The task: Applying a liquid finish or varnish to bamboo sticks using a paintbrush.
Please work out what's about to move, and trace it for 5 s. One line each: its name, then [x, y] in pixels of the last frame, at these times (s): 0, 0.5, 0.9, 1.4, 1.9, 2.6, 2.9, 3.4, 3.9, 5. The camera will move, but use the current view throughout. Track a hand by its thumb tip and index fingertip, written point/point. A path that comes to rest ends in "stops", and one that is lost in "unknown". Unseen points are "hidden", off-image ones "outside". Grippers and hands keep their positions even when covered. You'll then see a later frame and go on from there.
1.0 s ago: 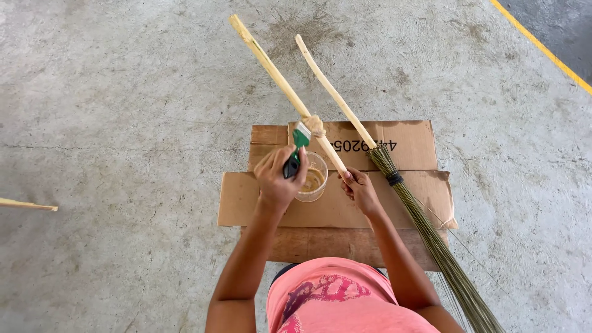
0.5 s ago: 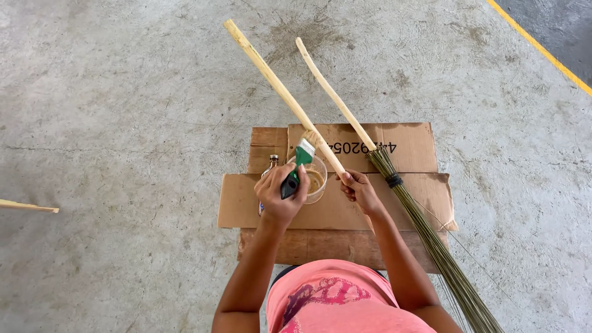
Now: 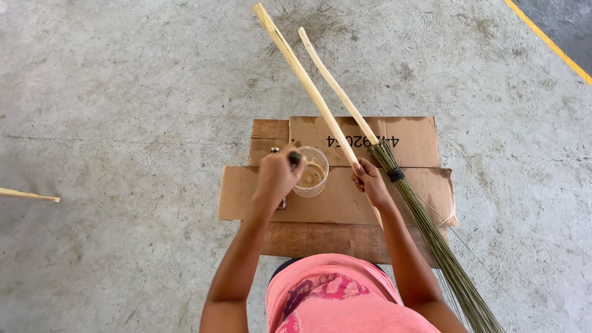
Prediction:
paintbrush with green and black handle: [295, 161] [312, 167] [294, 161] [295, 149] [311, 151] [298, 130] [323, 142] [302, 151] [296, 143] [302, 122]
long bare wooden stick: [333, 125] [335, 128] [330, 131] [329, 125] [329, 125] [330, 125] [330, 128] [336, 121] [343, 128] [349, 138]
left hand: [301, 159]/[298, 160] [304, 168]/[308, 163] [299, 164]/[295, 163] [294, 154]/[287, 151] [314, 154]/[305, 152] [307, 138]/[298, 139] [334, 144]/[324, 148] [296, 157]/[291, 154] [291, 159]/[285, 157] [302, 136]/[296, 135]
right hand: [356, 163]/[352, 169] [351, 170]/[353, 169] [350, 170]/[348, 170] [347, 167]/[345, 166] [348, 166]/[349, 170] [342, 173]/[349, 175] [341, 174]/[349, 176] [360, 161]/[360, 160] [355, 154]/[353, 154] [360, 147]/[346, 156]

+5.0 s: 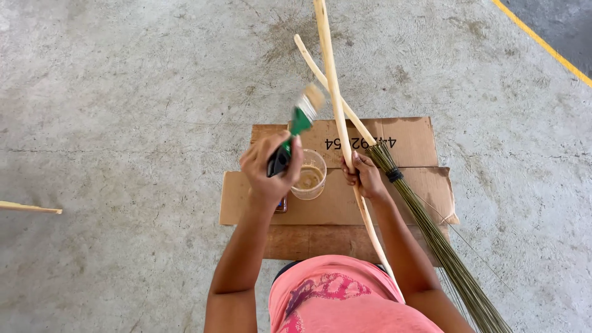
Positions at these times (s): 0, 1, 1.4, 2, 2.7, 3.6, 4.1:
paintbrush with green and black handle: [296, 128] [304, 95] [289, 64] [238, 21] [299, 127] [305, 152] [297, 153]
long bare wooden stick: [345, 143] [328, 136] [320, 131] [314, 133] [316, 134] [321, 135] [321, 136]
left hand: [297, 141]/[290, 140] [316, 90]/[306, 97] [298, 55]/[290, 66] [241, 7]/[236, 15] [308, 127]/[299, 129] [306, 155]/[297, 157] [300, 162]/[293, 163]
right hand: [356, 152]/[343, 161] [337, 162]/[332, 166] [329, 172]/[324, 165] [333, 177]/[324, 171] [339, 167]/[336, 177] [345, 159]/[338, 173] [346, 159]/[337, 174]

